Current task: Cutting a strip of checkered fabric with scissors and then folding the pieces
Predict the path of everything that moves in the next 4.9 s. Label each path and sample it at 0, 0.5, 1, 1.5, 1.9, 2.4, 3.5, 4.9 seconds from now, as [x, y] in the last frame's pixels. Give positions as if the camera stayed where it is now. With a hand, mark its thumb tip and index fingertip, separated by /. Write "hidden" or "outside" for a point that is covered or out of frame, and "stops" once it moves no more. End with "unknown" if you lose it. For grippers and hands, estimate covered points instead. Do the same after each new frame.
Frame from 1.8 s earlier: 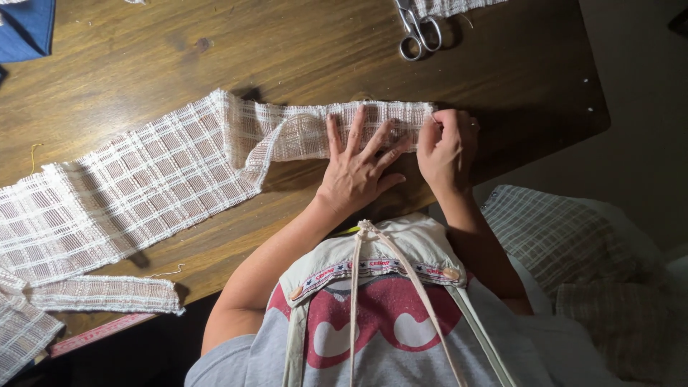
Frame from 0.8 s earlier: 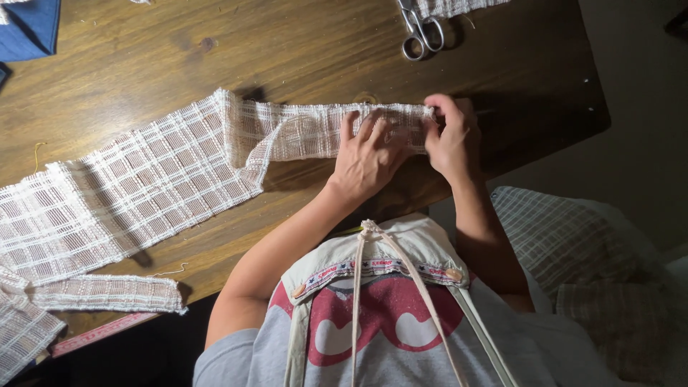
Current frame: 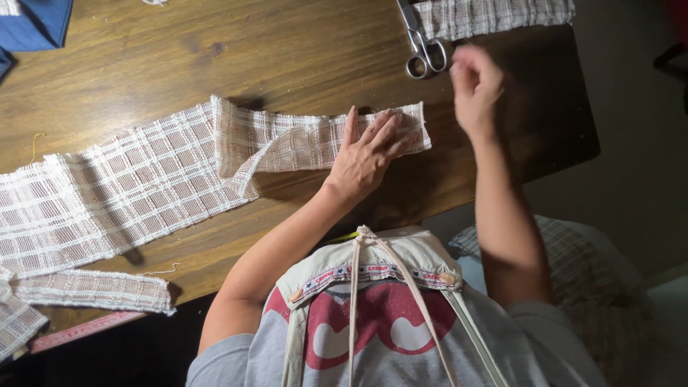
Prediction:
long wide checkered fabric strip: [231, 151] [222, 155] [218, 155] [218, 157] [219, 155] [219, 156] [221, 155] [231, 153]
short narrow checkered fabric strip: [495, 15] [513, 76] [430, 105] [401, 126] [388, 134] [386, 140] [481, 80] [481, 80]
left hand: [388, 154]/[416, 130] [392, 148]/[405, 130] [396, 152]/[406, 130] [346, 136]/[342, 106] [340, 134]/[351, 124] [332, 140]/[350, 125] [354, 141]/[341, 102] [368, 149]/[366, 129]
right hand: [449, 69]/[448, 61] [483, 75]/[491, 78] [443, 122]/[448, 120] [390, 149]/[388, 148] [428, 128]/[443, 109] [422, 133]/[435, 121] [410, 112]/[416, 116] [422, 130]/[444, 124]

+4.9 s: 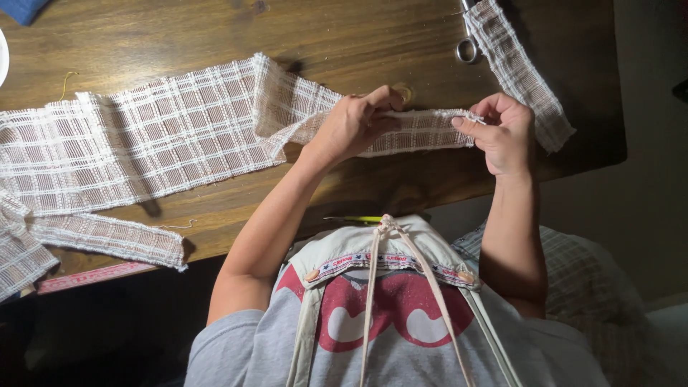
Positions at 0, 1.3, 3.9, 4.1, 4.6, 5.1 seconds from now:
long wide checkered fabric strip: [263, 116] [281, 125] outside outside outside [210, 347]
left hand: [401, 126]/[403, 105] [399, 161]/[410, 120] outside outside outside [213, 361]/[222, 354]
right hand: [454, 115]/[477, 112] [514, 122]/[522, 125] [158, 339]/[154, 345] outside [200, 292]/[195, 293] [242, 263]/[226, 257]

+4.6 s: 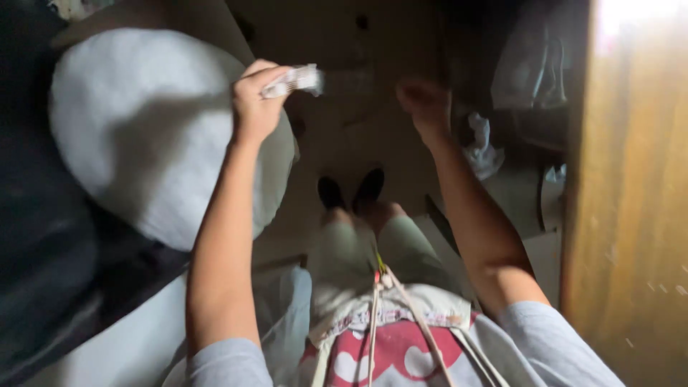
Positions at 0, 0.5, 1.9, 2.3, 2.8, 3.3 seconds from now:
long wide checkered fabric strip: [306, 81] [302, 90] outside outside hidden outside
left hand: [290, 82]/[293, 72] [284, 95]/[291, 105] outside unknown
right hand: [402, 94]/[398, 86] [346, 92]/[354, 74] unknown

